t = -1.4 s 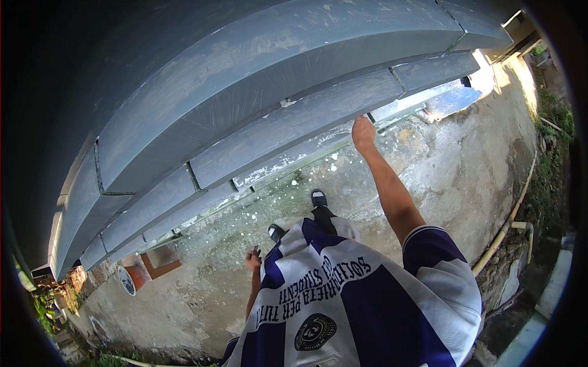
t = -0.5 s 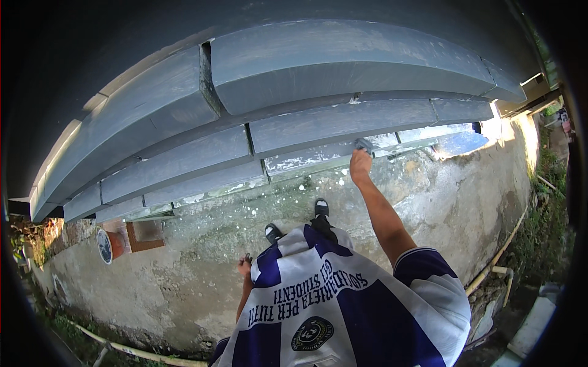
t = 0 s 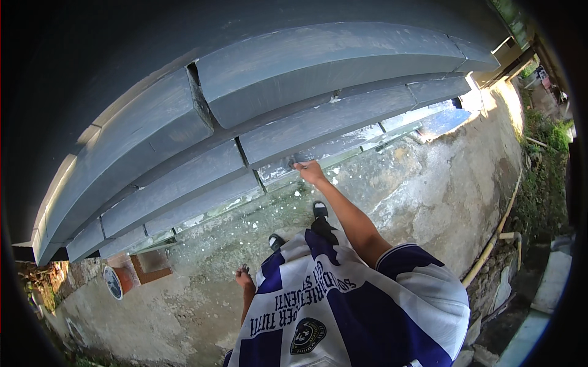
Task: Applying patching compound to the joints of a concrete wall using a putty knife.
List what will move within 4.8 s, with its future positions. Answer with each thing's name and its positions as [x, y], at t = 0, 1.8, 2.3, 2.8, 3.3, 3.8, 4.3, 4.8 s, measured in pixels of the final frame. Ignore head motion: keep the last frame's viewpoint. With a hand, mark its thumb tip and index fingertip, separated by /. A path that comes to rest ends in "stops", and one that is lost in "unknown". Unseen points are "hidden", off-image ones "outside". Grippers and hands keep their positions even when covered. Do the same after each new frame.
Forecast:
paintbrush with red handle: [294, 163] [345, 150] [390, 153] [356, 150] [369, 175] [362, 152] [367, 147] [366, 147]
left hand: [244, 269]/[244, 267] [264, 239]/[265, 234] [257, 244]/[257, 240] [252, 245]/[252, 242] [257, 238]/[256, 234] [269, 248]/[269, 246] [280, 247]/[279, 246] [284, 270]/[283, 267]
right hand: [294, 166]/[295, 167] [352, 163]/[351, 155] [385, 160]/[373, 164] [357, 154]/[359, 167] [372, 177]/[373, 183] [370, 160]/[370, 162] [373, 153]/[372, 153] [371, 154]/[372, 156]

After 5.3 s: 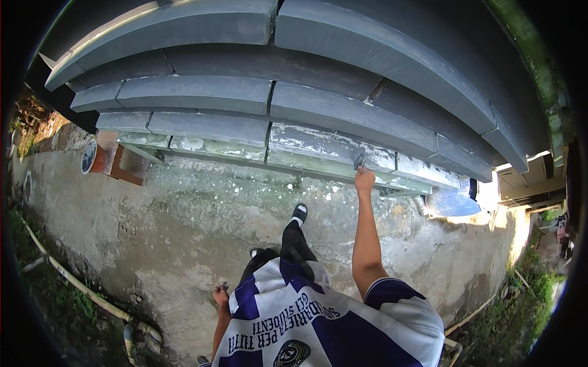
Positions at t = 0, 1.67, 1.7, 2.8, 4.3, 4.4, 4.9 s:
paintbrush with red handle: [359, 161] [106, 190] [106, 189] [87, 157] [99, 169] [98, 169] [96, 166]
left hand: [222, 287]/[223, 284] [159, 294]/[160, 292] [155, 292]/[156, 291] [82, 236]/[83, 235] [74, 211]/[75, 209] stops
right hand: [357, 167]/[357, 170] [108, 190]/[111, 187] [108, 188]/[111, 186] [86, 155]/[89, 155] [98, 171]/[99, 170] [97, 170]/[99, 168] [95, 162]/[99, 163]

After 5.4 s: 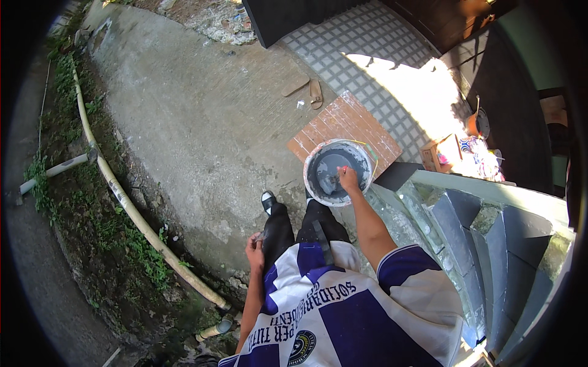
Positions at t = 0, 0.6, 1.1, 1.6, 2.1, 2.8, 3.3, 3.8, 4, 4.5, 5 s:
paintbrush with red handle: [337, 177] [337, 175] [339, 177] [324, 180] [335, 176] [400, 262] [378, 335] [365, 360] [370, 360] [402, 359] [448, 330]
left hand: [260, 240]/[260, 234] [262, 243]/[262, 238] [258, 244]/[257, 239] [253, 254]/[253, 250] [245, 243]/[244, 238] [235, 230]/[237, 228] [282, 236]/[285, 233] [364, 297]/[368, 297] [370, 293]/[373, 291] [412, 306]/[413, 304] [420, 312]/[421, 308]
right hand: [337, 168]/[343, 173] [336, 172]/[341, 173] [340, 176]/[343, 177] [326, 184]/[329, 184] [345, 175]/[346, 179] [402, 285]/[398, 277] [363, 344]/[365, 341] [353, 366]/[354, 365] outside/[359, 365] [395, 366]/[395, 364] [443, 338]/[442, 336]

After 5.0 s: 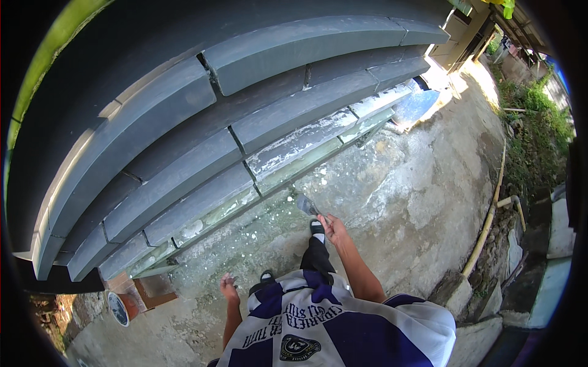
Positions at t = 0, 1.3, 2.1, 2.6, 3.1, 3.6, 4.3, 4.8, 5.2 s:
paintbrush with red handle: [311, 208] [345, 125] [353, 116] [356, 115] [355, 115] [350, 126] [352, 114] [353, 123] [344, 125]
left hand: [229, 279]/[228, 275] [301, 257]/[300, 257] [298, 265]/[297, 265] [294, 266]/[293, 266] [296, 267]/[295, 267] [294, 269]/[293, 269] [296, 263]/[296, 262] stops
right hand: [330, 215]/[326, 216] [352, 125]/[351, 127] [354, 114]/[358, 119] [358, 116]/[360, 122] [358, 121]/[357, 116] [361, 135]/[354, 127] [357, 123]/[353, 117] [362, 133]/[359, 129] [352, 131]/[350, 127]

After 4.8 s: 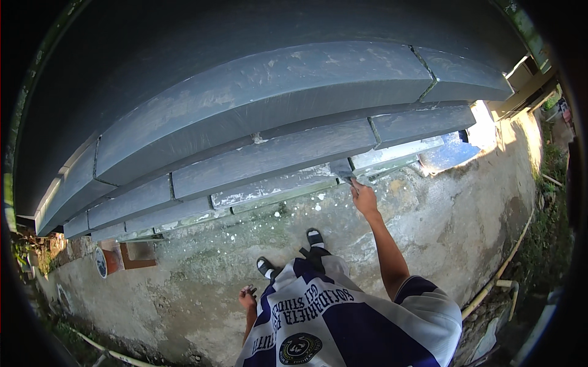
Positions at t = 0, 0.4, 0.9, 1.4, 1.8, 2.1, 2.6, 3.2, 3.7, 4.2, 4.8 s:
paintbrush with red handle: [345, 173] [334, 174] [340, 170] [340, 167] [319, 171] [325, 171] [311, 183] [312, 172] [326, 168] [357, 160] [310, 187]
left hand: [247, 288]/[247, 287] [245, 287]/[246, 286] [241, 284]/[241, 283] [241, 285]/[241, 286] [246, 288]/[246, 289] [252, 287]/[252, 288] [248, 271]/[248, 268] [234, 289]/[234, 287] [236, 288]/[237, 286] [232, 285]/[235, 282] [225, 287]/[228, 283]
right hand: [351, 190]/[350, 183] [340, 184]/[340, 178] [342, 182]/[344, 173] [335, 183]/[335, 173] [324, 185]/[322, 175] [328, 182]/[330, 171] [327, 186]/[324, 175] [317, 172]/[317, 179] [319, 177]/[320, 180] [358, 163]/[360, 168] [313, 203]/[318, 191]

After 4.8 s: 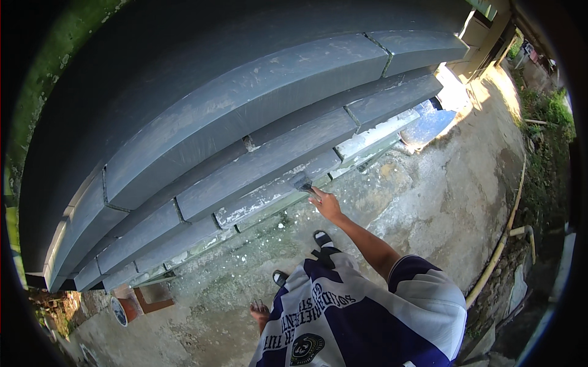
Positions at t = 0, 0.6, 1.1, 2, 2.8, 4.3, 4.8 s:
paintbrush with red handle: [306, 186] [308, 183] [337, 157] [275, 193] [294, 181] [338, 152] [283, 184]
left hand: [248, 305]/[250, 302] [248, 292]/[251, 289] [259, 293]/[259, 290] [250, 302]/[253, 298] [238, 306]/[241, 301] [269, 309]/[268, 307] [256, 316]/[256, 314]
right hand: [312, 200]/[314, 188] [315, 191]/[316, 185] [334, 159]/[333, 161] [282, 190]/[283, 188] [297, 178]/[297, 180] [336, 149]/[338, 149] [281, 178]/[283, 182]

